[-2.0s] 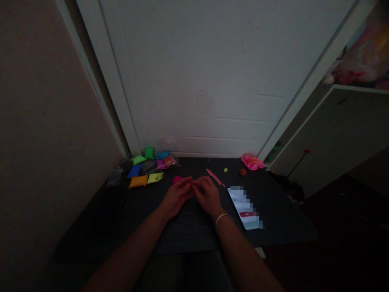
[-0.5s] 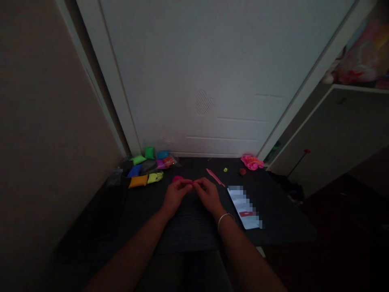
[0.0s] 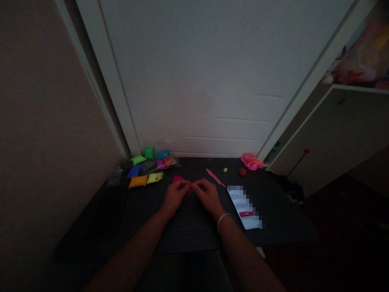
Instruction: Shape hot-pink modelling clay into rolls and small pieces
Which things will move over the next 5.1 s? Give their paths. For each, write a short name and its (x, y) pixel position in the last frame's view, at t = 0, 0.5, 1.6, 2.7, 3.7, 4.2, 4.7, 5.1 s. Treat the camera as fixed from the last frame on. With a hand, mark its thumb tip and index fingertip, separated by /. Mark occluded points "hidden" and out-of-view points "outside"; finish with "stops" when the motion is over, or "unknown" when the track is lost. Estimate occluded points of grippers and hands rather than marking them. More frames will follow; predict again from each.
left hand: (192, 187)/(192, 185) (192, 187)/(192, 184) (189, 183)/(187, 182) (193, 186)/(193, 183) (187, 182)/(185, 179) (191, 185)/(191, 182) (193, 186)/(191, 186) (193, 187)/(187, 182)
right hand: (193, 185)/(193, 188) (194, 184)/(193, 186) (198, 185)/(198, 185) (194, 184)/(192, 188) (197, 184)/(195, 181) (193, 187)/(192, 177) (191, 189)/(190, 183) (191, 191)/(186, 183)

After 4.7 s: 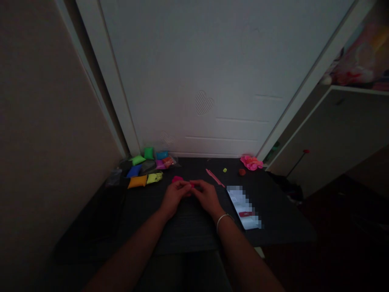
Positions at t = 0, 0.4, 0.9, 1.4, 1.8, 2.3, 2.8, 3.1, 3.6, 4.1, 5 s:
large hot-pink clay lump: (177, 179) (177, 179) (178, 181) (185, 181) (185, 184) (182, 187) (183, 189) (183, 189) (183, 186) (179, 188) (183, 191)
left hand: (192, 186)/(191, 186) (192, 187)/(187, 183) (181, 181)/(177, 173) (188, 184)/(184, 176) (191, 187)/(188, 178) (189, 185)/(186, 182) (191, 189)/(188, 184) (190, 189)/(187, 185) (192, 189)/(190, 182) (186, 183)/(184, 182) (188, 183)/(188, 187)
right hand: (191, 189)/(190, 183) (190, 191)/(186, 183) (196, 182)/(195, 181) (189, 190)/(190, 177) (190, 192)/(186, 185) (190, 190)/(187, 183) (190, 193)/(185, 186) (190, 192)/(186, 190) (196, 181)/(193, 181) (192, 187)/(194, 181) (189, 189)/(188, 187)

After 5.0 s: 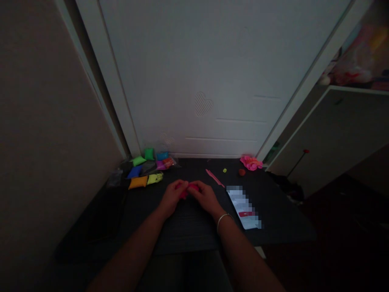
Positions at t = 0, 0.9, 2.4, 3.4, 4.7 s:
large hot-pink clay lump: (183, 191) (177, 183) (174, 178) stops
left hand: (188, 183)/(188, 187) (180, 179)/(175, 174) (173, 181)/(174, 172) (182, 187)/(188, 175) (187, 188)/(196, 184)
right hand: (189, 189)/(188, 187) (202, 177)/(197, 182) (186, 198)/(195, 185) (181, 200)/(193, 184) (182, 210)/(196, 181)

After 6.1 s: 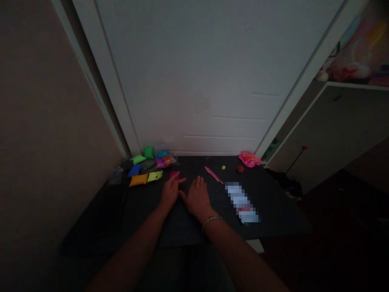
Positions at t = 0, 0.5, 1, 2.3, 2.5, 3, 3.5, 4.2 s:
left hand: (178, 179)/(182, 174) (178, 179)/(182, 173) (178, 179)/(184, 175) (178, 179)/(181, 173) (178, 179)/(182, 173) (178, 179)/(182, 173) (179, 179)/(183, 174) (191, 183)/(191, 177)
right hand: (181, 191)/(195, 180) (181, 208)/(190, 191) (182, 202)/(187, 187) (177, 218)/(187, 196) (177, 210)/(188, 190) unknown

